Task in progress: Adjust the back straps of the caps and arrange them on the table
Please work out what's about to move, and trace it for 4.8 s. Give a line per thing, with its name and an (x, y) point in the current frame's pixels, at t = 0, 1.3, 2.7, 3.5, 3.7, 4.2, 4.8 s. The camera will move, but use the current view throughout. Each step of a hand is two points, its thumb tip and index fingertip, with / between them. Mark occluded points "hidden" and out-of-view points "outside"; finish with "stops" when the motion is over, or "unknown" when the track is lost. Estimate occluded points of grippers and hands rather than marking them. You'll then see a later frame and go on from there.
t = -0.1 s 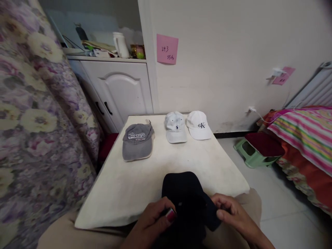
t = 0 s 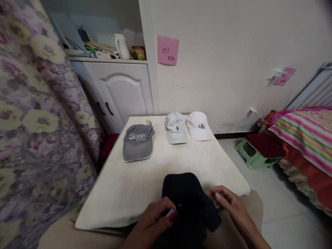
dark navy baseball cap: (188, 206) (188, 179) (195, 177) (195, 178) (194, 179) (193, 182) (190, 182)
left hand: (175, 213)/(175, 222) (178, 175)/(177, 181) (185, 182)/(190, 186) (183, 181)/(187, 183) (183, 181)/(186, 182) (187, 181)/(187, 185) (185, 182)/(184, 188)
right hand: (215, 196)/(210, 198) (197, 163)/(199, 180) (198, 172)/(200, 177) (194, 176)/(194, 178) (193, 176)/(194, 178) (190, 176)/(191, 178) (186, 185)/(189, 181)

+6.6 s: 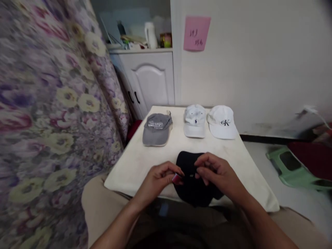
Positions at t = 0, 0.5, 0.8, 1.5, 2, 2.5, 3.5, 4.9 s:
dark navy baseball cap: (196, 180) (194, 176) (195, 176) (202, 180) (203, 180) (204, 181) (205, 183) (200, 182)
left hand: (181, 177)/(181, 176) (180, 173)/(181, 169) (183, 178)/(185, 174) (194, 182)/(196, 180) (195, 184)/(199, 181) (197, 184)/(203, 181) (202, 186)/(208, 183) (194, 173)/(192, 173)
right hand: (197, 171)/(197, 169) (196, 169)/(196, 171) (198, 172)/(198, 174) (204, 176)/(204, 179) (206, 176)/(206, 179) (206, 181)/(205, 183) (208, 184)/(207, 189) (202, 172)/(205, 178)

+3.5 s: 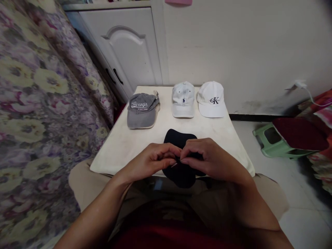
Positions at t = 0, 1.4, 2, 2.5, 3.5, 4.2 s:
left hand: (177, 163)/(184, 159) (170, 151)/(170, 151) (172, 151)/(171, 152) (172, 152)/(173, 150) (171, 151)/(168, 155) (174, 152)/(170, 156)
right hand: (183, 160)/(182, 164) (177, 149)/(183, 154) (177, 152)/(183, 157) (178, 151)/(183, 155) (177, 148)/(181, 156) (179, 152)/(183, 158)

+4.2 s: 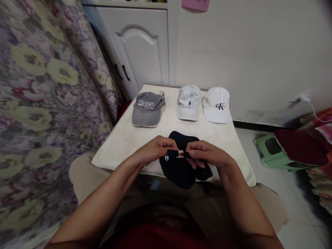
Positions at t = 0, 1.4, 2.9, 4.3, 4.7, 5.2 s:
left hand: (182, 153)/(177, 156) (185, 154)/(183, 159) (185, 153)/(182, 158) (183, 139)/(182, 157) (184, 139)/(182, 155) (184, 153)/(178, 155)
right hand: (187, 154)/(190, 159) (185, 157)/(190, 162) (189, 155)/(193, 158) (188, 153)/(190, 155) (189, 148)/(191, 151) (194, 154)/(199, 156)

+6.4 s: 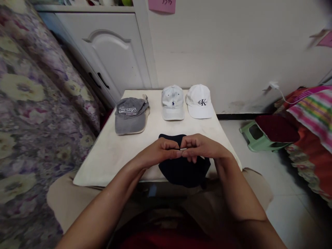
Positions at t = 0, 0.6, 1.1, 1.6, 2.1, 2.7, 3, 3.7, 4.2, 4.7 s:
dark navy baseball cap: (184, 163) (177, 163) (177, 162) (168, 160) (170, 160) (169, 160) (170, 160) stops
left hand: (185, 155)/(175, 159) (179, 151)/(174, 154) (174, 146)/(170, 151) (169, 137)/(171, 139) (166, 149)/(168, 142) (169, 151)/(167, 154) (169, 151)/(168, 154) (169, 151)/(169, 153) (170, 155)/(173, 145) (172, 155)/(174, 147)
right hand: (183, 156)/(184, 154) (179, 152)/(181, 151) (175, 153)/(178, 152) (171, 149)/(177, 151) (171, 150)/(174, 150) (172, 153)/(174, 146) (172, 153)/(176, 148) (175, 148)/(177, 149) (177, 145)/(178, 146) (177, 148)/(178, 149)

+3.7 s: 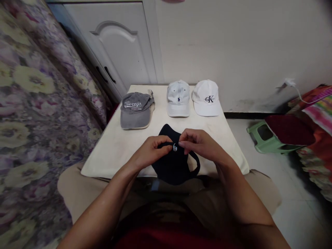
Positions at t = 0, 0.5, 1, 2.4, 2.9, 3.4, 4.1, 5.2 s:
dark navy baseball cap: (174, 157) (176, 156) (176, 156) (176, 157) (177, 159) (177, 160) (180, 159) (184, 169)
left hand: (173, 148)/(173, 150) (174, 151)/(178, 142) (176, 152)/(178, 144) (175, 151)/(177, 144) (177, 155)/(178, 147) (179, 152)/(174, 155) (173, 142)/(163, 155) (163, 135)/(162, 141)
right hand: (179, 145)/(181, 146) (181, 142)/(183, 143) (181, 145)/(183, 146) (181, 150)/(179, 142) (178, 151)/(178, 144) (177, 153)/(178, 145) (182, 151)/(182, 150) (222, 143)/(209, 141)

